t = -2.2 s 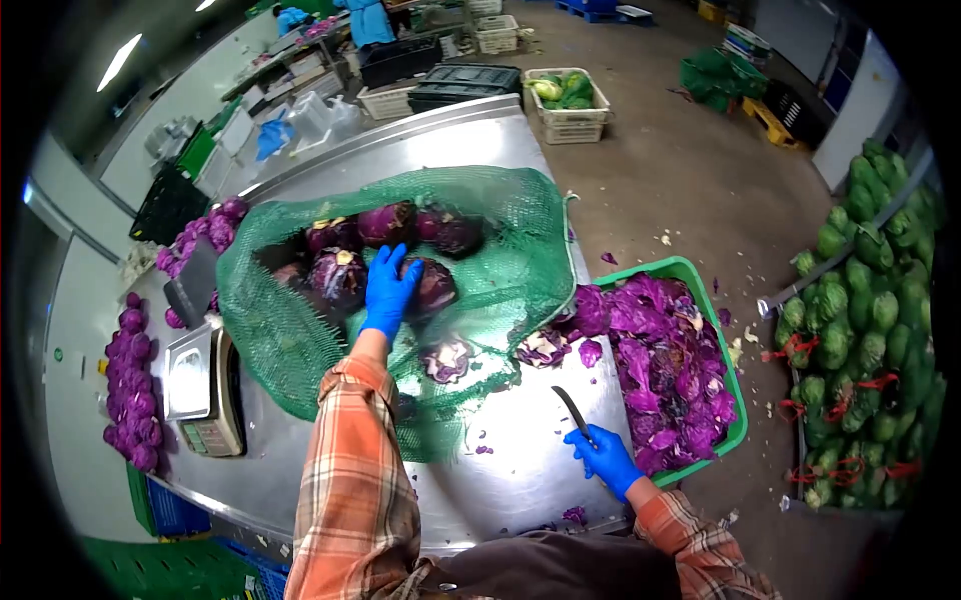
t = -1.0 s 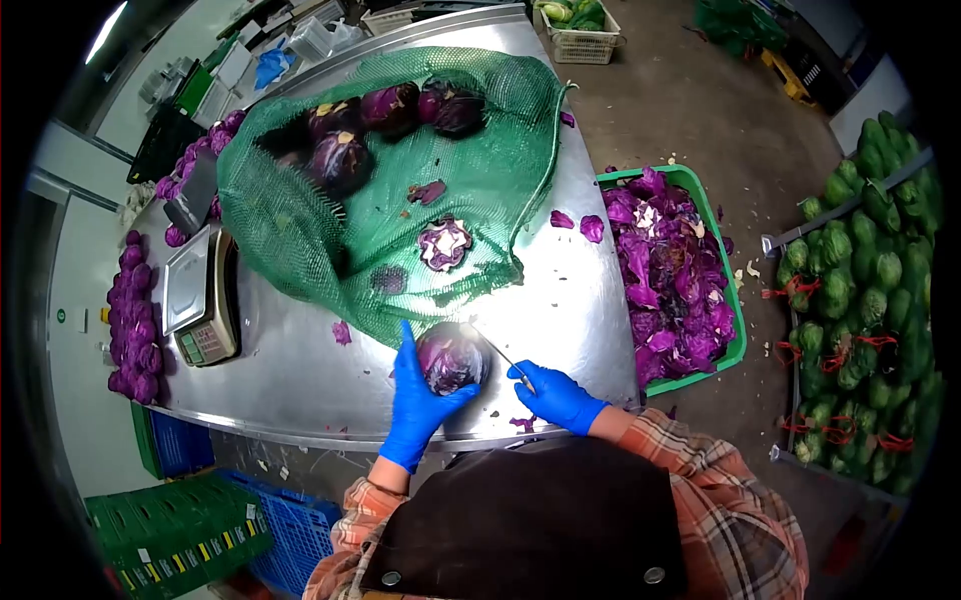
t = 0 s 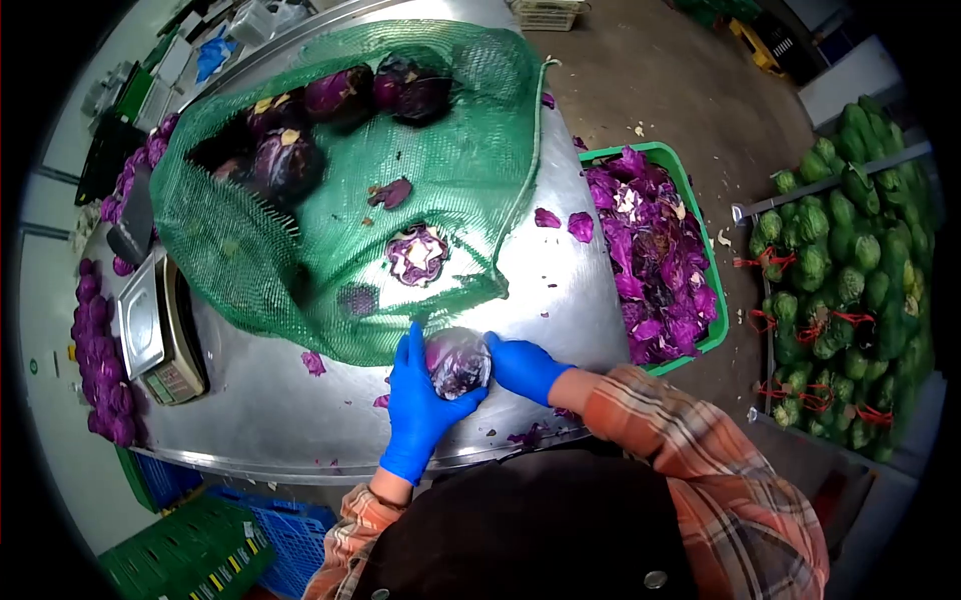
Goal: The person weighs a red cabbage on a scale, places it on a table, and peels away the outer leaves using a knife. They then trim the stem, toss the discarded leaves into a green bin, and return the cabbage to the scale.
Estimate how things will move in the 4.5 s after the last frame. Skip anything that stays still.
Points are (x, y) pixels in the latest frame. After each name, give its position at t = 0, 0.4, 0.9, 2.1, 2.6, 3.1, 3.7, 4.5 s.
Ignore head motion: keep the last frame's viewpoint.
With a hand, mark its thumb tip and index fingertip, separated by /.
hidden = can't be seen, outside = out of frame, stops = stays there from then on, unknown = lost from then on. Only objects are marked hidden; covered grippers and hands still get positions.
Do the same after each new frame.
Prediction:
red cabbage: (456, 363) (457, 405) (491, 393) (473, 406) (490, 433) (453, 416) (461, 410) (471, 412)
curved knife: (485, 362) (478, 347) hidden hidden hidden (493, 408) (489, 368) hidden
cabbage stem slice: hidden (485, 340) (531, 482) stops
left hand: (478, 393)/(407, 330) (487, 435)/(406, 377) (507, 423)/(450, 356) (487, 435)/(432, 376) (497, 446)/(439, 378) (451, 426)/(419, 388) (453, 421)/(422, 383) (495, 444)/(424, 378)
right hand: (496, 361)/(491, 350) (493, 381)/(482, 364) (539, 387)/(537, 348) (514, 417)/(502, 356) (499, 366)/(494, 359) (485, 431)/(494, 399) (496, 405)/(486, 364) (508, 343)/(508, 329)

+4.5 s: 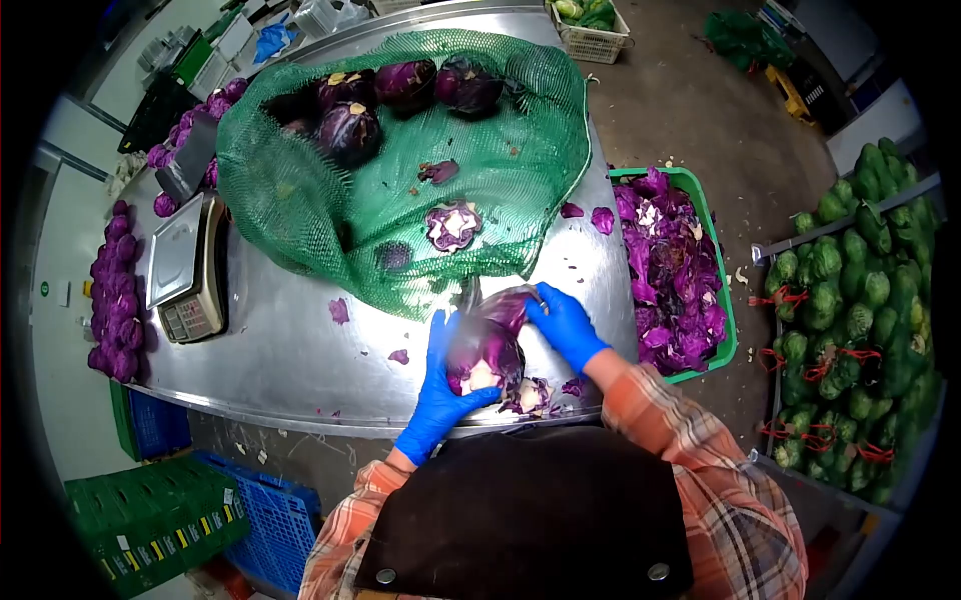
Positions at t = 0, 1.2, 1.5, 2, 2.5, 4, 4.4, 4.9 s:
red cabbage: (483, 358) (511, 377) (519, 374) (494, 383) (458, 377) (497, 336) (470, 351) (478, 347)
curved knife: hidden (563, 324) (512, 346) (531, 326) (629, 272) (542, 286) (557, 266) (570, 264)
large purple cabbage leaf: hidden hidden hidden (518, 339) (587, 305) (587, 305) (609, 277) (589, 270)
left hand: (502, 394)/(446, 320) (536, 410)/(493, 328) (550, 415)/(495, 327) (498, 414)/(448, 345) (448, 374)/(442, 346) (513, 344)/(461, 303) (470, 365)/(439, 320) (482, 359)/(445, 312)
right hand: (526, 307)/(527, 299) (537, 343)/(544, 329) (519, 374)/(532, 349) (529, 346)/(531, 352) (608, 298)/(612, 290) (538, 305)/(533, 299) (548, 285)/(556, 268) (499, 332)/(488, 306)

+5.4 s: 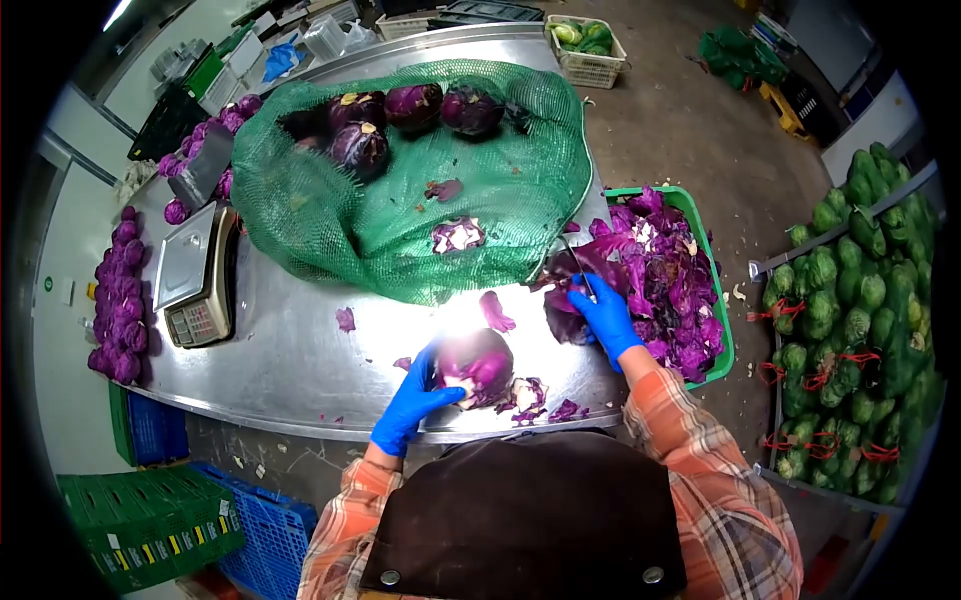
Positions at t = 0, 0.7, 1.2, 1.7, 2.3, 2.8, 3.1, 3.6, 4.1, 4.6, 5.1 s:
red cabbage: (473, 366) (452, 375) (469, 382) (469, 389) (448, 384) (441, 385) (473, 350) (482, 349) (481, 363) (481, 353) (492, 359)
curved knife: (580, 271) hidden hidden (517, 316) (494, 358) (550, 270) (503, 329) (510, 313) (515, 300) (515, 313) (516, 318)
left hand: (467, 390)/(448, 336) (449, 378)/(438, 335) (479, 412)/(444, 349) (482, 413)/(443, 352) (448, 383)/(418, 348) (425, 377)/(418, 354) (480, 361)/(446, 325) (503, 355)/(454, 317) (494, 389)/(453, 333) (493, 384)/(442, 316) (518, 386)/(461, 330)
right hand: (565, 296)/(569, 284) (478, 373)/(475, 353) (494, 342)/(510, 311) (513, 335)/(521, 334) (484, 375)/(497, 357) (534, 300)/(537, 300) (504, 355)/(502, 316) (504, 336)/(502, 299) (504, 332)/(509, 313) (514, 336)/(506, 320) (520, 359)/(522, 335)

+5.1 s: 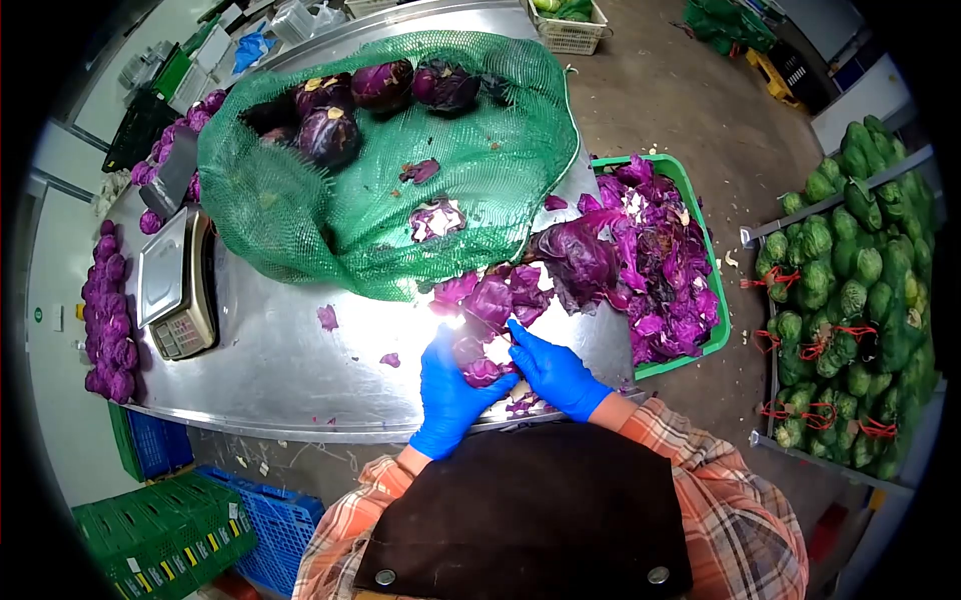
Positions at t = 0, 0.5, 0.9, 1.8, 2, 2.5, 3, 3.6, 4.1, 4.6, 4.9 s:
red cabbage: (480, 354) (471, 368) (464, 376) (476, 343) (488, 343) (485, 347) (485, 353) (474, 369) (452, 380) (438, 380) (438, 378)
curved knife: (503, 307) (505, 312) (496, 330) hidden hidden hidden (503, 296) (519, 267) (524, 259) (503, 274) (489, 284)
left hand: (510, 380)/(445, 325) (496, 397)/(435, 336) (485, 407)/(426, 345) (505, 367)/(445, 318) (512, 369)/(447, 315) (506, 378)/(451, 311) (500, 386)/(447, 312) (494, 409)/(438, 334) (470, 401)/(418, 350) (446, 390)/(405, 350) (440, 385)/(404, 362)
right hand: (510, 352)/(511, 325) (494, 340)/(493, 331) (479, 346)/(485, 336) (502, 344)/(502, 316) (508, 326)/(508, 305) (500, 331)/(500, 317) (492, 337)/(493, 316) (508, 298)/(513, 290) (512, 294)/(528, 266) (463, 367)/(456, 333) (481, 322)/(486, 302)

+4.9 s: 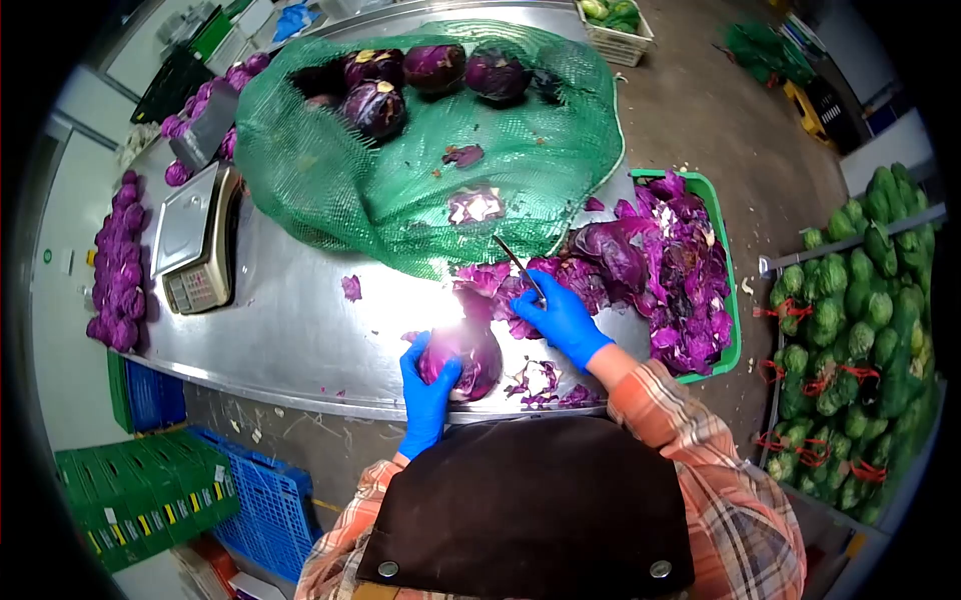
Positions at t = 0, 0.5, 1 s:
red cabbage: (461, 360) (479, 353) (476, 351)
curved knife: (524, 273) (507, 341) hidden
left hand: (463, 367)/(428, 340) (500, 378)/(449, 328) (484, 366)/(446, 329)
right hand: (513, 309)/(518, 291) (507, 361)/(517, 341) (507, 363)/(527, 333)

